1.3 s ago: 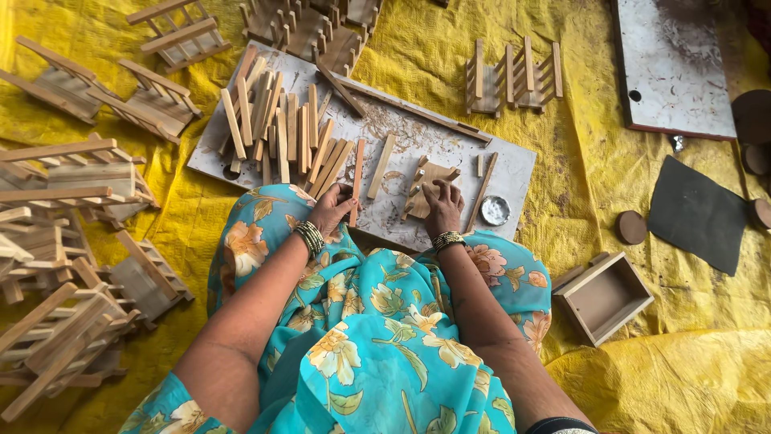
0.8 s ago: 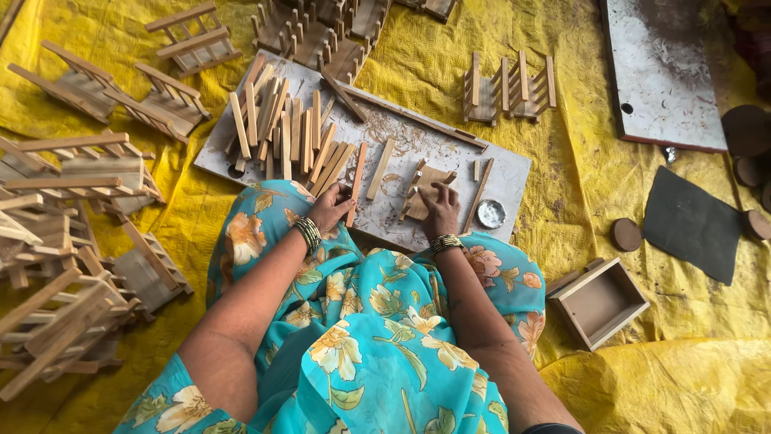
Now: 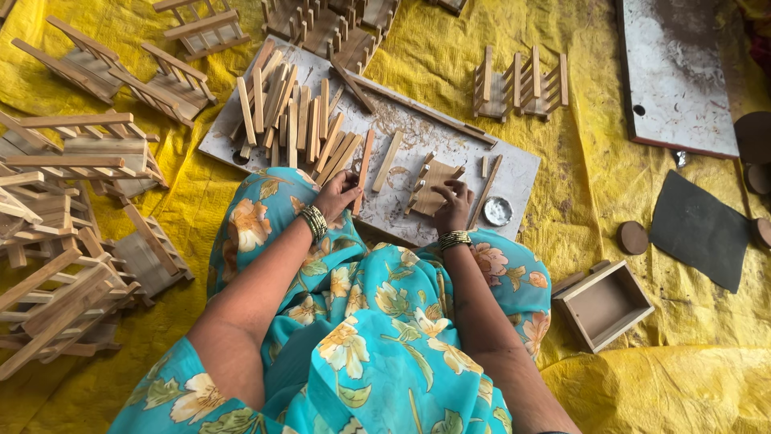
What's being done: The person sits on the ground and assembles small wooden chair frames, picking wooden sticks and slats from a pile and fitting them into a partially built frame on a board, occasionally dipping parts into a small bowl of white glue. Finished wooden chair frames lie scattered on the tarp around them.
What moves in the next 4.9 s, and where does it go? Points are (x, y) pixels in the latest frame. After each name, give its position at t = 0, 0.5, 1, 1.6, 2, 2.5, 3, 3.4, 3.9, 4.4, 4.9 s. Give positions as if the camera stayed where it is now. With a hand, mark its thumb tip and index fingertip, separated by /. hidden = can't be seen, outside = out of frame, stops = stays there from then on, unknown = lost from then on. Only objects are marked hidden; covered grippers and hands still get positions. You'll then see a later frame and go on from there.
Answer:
reddish wooden stick: (363, 171) (365, 171) (366, 172) (367, 171) (368, 172) (373, 176) (399, 171) (395, 162) (404, 156) stops
partly built wooden frame with pegs: (435, 187) (435, 187) (435, 187) (435, 187) (435, 187) (435, 187) (429, 191) (421, 179) stops
left hand: (371, 182)/(370, 173) (373, 182)/(373, 172) (373, 182)/(373, 172) (374, 183)/(374, 173) (375, 183)/(375, 172) (378, 199)/(373, 183) (403, 192)/(397, 176) (398, 183)/(393, 168) (400, 178)/(398, 158) stops
right hand: (445, 196)/(425, 179) (433, 210)/(409, 187) (432, 214)/(411, 187) (431, 220)/(411, 197) (433, 211)/(414, 192) (468, 200)/(455, 173) (436, 208)/(467, 173) (432, 201)/(468, 164) (447, 185)/(478, 153) stops

